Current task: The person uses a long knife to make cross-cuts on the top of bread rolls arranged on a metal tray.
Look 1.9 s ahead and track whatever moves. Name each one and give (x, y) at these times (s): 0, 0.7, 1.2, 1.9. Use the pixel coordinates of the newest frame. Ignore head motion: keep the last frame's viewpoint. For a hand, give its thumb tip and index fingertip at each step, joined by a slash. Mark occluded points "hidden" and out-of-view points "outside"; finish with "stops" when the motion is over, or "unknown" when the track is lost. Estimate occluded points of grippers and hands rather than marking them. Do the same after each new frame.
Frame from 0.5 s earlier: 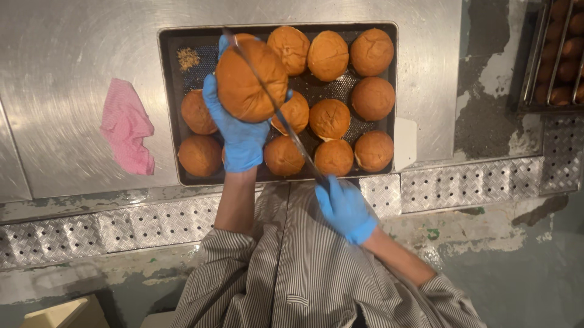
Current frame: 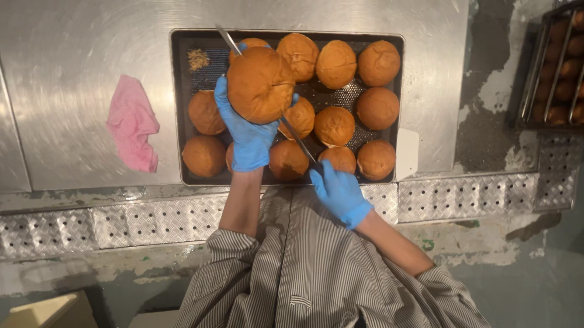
long knife: (281, 118) (345, 148) (413, 103) (351, 59)
round bread roll: (260, 85) (201, 61) (173, 67) hidden
left hand: (221, 81)/(249, 58) (163, 53)/(182, 38) (148, 52)/(142, 54) (391, 108)/(390, 69)
right hand: (311, 173)/(322, 161) (365, 205)/(369, 198) (400, 147)/(409, 144) (427, 151)/(413, 135)

